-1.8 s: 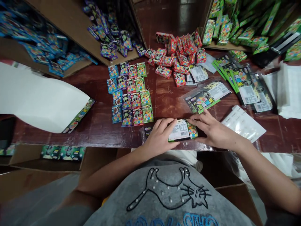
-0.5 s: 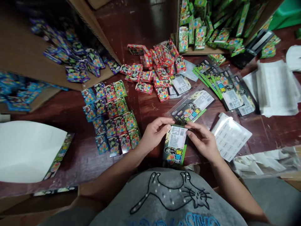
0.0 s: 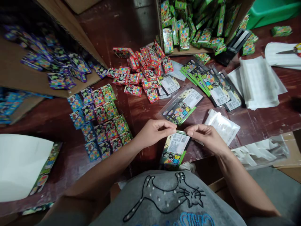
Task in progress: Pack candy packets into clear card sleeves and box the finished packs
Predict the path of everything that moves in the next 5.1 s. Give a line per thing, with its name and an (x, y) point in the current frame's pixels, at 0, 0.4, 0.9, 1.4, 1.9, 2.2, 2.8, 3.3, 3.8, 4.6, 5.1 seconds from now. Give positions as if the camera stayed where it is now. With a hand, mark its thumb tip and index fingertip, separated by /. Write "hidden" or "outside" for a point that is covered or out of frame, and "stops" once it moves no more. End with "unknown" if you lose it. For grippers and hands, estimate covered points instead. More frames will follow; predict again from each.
clear sleeve with green-black card: (175, 150) (183, 153) (188, 150) (185, 147) (182, 145) (182, 148) (161, 127) (156, 150) (151, 161) (149, 165) (149, 165)
white sticker sheet: (222, 128) (218, 132) (212, 136) (209, 134) (204, 122) stops
left hand: (157, 129)/(156, 128) (171, 130)/(168, 128) (179, 129)/(175, 128) (176, 125)/(172, 126) (166, 126)/(167, 123) (166, 130)/(167, 128) (117, 124)/(110, 111) (127, 154)/(119, 139) (119, 149)/(119, 148) (122, 159)/(123, 153) (121, 157)/(124, 153)

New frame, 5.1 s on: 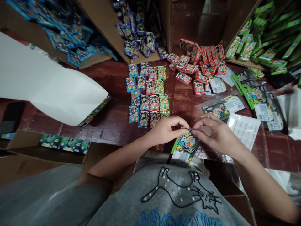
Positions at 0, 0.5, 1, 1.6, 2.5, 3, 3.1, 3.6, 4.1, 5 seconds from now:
clear sleeve with green-black card: (185, 148) (121, 118) (93, 126) (93, 124) stops
clear sleeve with green-black card: (222, 107) (222, 107) (222, 107) (204, 120) (166, 77) (159, 121) (164, 119) (195, 126) (172, 122) (130, 133)
left hand: (168, 129)/(168, 127) (92, 112)/(92, 106) (75, 109)/(76, 106) (188, 117)/(184, 109) (128, 76)/(112, 60) (136, 128)/(139, 122) (133, 131)/(138, 126) (139, 138)/(145, 119) (146, 126)/(146, 117) (105, 145)/(109, 140)
right hand: (173, 129)/(173, 127) (137, 112)/(131, 95) (165, 100)/(171, 87) (166, 137)/(167, 127) (222, 129)/(239, 110) (148, 118)/(157, 107) (147, 115)/(158, 100) (172, 141)/(166, 134) (154, 122)/(156, 118) (114, 142)/(119, 138)

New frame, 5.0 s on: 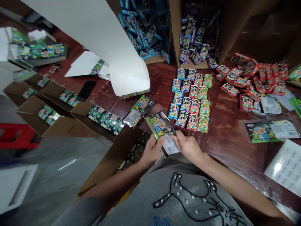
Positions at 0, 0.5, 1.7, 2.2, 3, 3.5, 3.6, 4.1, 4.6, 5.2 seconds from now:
clear sleeve with green-black card: (163, 131) (149, 121) (166, 134) (172, 134) (181, 134) (184, 136) (185, 136) (190, 136) (207, 138) (242, 150)
blue candy packet: (174, 112) (173, 115) (183, 137) hidden hidden hidden hidden hidden hidden hidden
purple candy packet: (182, 119) (182, 119) (182, 119) (198, 138) hidden hidden hidden hidden hidden hidden
red candy packet: (193, 122) hidden hidden hidden (211, 141) (206, 140) (206, 140) hidden hidden hidden
green candy packet: (203, 124) (203, 124) (203, 124) (203, 124) (221, 131) (222, 132) (222, 132) (219, 139) (234, 143) hidden
left hand: (145, 134)/(145, 132) (134, 133)/(133, 124) (154, 146)/(159, 123) (160, 143)/(167, 123) (166, 143)/(173, 123) (169, 144)/(176, 124) (169, 144)/(176, 124) (175, 144)/(181, 123) (188, 143)/(196, 123) (214, 131)/(216, 119)
right hand: (152, 134)/(153, 133) (155, 126)/(153, 113) (170, 148)/(176, 119) (179, 144)/(176, 130) (191, 147)/(191, 123) (193, 147)/(198, 118) (200, 142)/(201, 118) (195, 145)/(194, 128) (206, 144)/(203, 127) (232, 138)/(229, 130)

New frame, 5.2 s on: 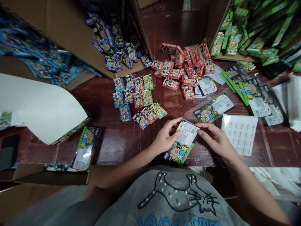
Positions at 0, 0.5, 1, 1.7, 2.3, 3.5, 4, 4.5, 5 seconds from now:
clear sleeve with green-black card: (182, 143) (190, 152) (200, 158) (193, 151) (202, 149) (202, 149) (191, 148) (183, 151) (172, 127)
white sticker sheet: (239, 134) (239, 134) (239, 134) (245, 141) (258, 146) (245, 135) (229, 136) stops
left hand: (163, 129)/(162, 116) (166, 124)/(167, 125) (181, 129)/(179, 129) (171, 122)/(171, 120) (222, 117)/(213, 120) (209, 119)/(206, 109) (172, 125)/(174, 128) (164, 129)/(166, 129) (140, 116)/(134, 111)
right hand: (178, 130)/(175, 123) (184, 134)/(180, 127) (190, 133)/(188, 133) (215, 127)/(222, 108) (244, 127)/(239, 130) (263, 123)/(263, 123) (189, 128)/(186, 109) (170, 130)/(175, 111) (190, 132)/(213, 111)

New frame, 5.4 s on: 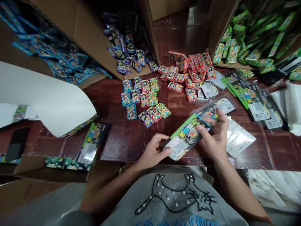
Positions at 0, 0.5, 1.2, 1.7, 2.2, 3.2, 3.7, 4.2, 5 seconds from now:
clear sleeve with green-black card: (187, 136) (175, 145) (170, 146) (168, 150) (170, 153) (100, 129) (89, 135) stops
clear sleeve with green-black card: (217, 109) (217, 109) (217, 109) (217, 109) (217, 109) (199, 127) (191, 134) (181, 128) (169, 129)
left hand: (153, 145)/(150, 134) (152, 139)/(151, 128) (145, 129)/(144, 128) (145, 133)/(145, 132) (145, 141)/(146, 138) (57, 121)/(56, 120) (104, 130)/(103, 125) (151, 143)/(156, 131) (144, 139)/(145, 132)
right hand: (175, 124)/(193, 107) (167, 132)/(179, 118) (159, 133)/(164, 116) (152, 133)/(165, 110) (161, 140)/(159, 128) unknown

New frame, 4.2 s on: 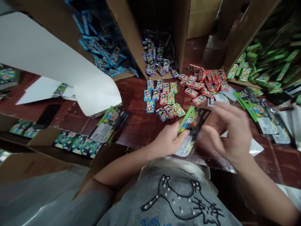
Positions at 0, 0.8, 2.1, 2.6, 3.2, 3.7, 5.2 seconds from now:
clear sleeve with green-black card: (190, 130) (176, 129) (133, 128) (139, 132) (137, 132) (150, 130) (158, 132)
blue candy packet: (150, 106) (150, 106) (146, 105) (149, 113) (157, 114) (167, 128) hidden
purple candy packet: (162, 114) (162, 114) (162, 114) (158, 111) (165, 114) hidden (174, 125)
green candy packet: (179, 110) (179, 110) (179, 110) (177, 109) (175, 108) (184, 120) (184, 120)
left hand: (170, 129)/(173, 122) (160, 129)/(160, 125) (116, 145)/(101, 129) (127, 145)/(135, 131) (130, 145)/(124, 124) (142, 141)/(143, 121) (152, 142)/(150, 121)
right hand: (185, 123)/(186, 106) (168, 121)/(166, 113) (130, 107)/(124, 111) (137, 122)/(131, 110) (146, 123)/(143, 115) (153, 139)/(149, 125) (168, 144)/(164, 115)

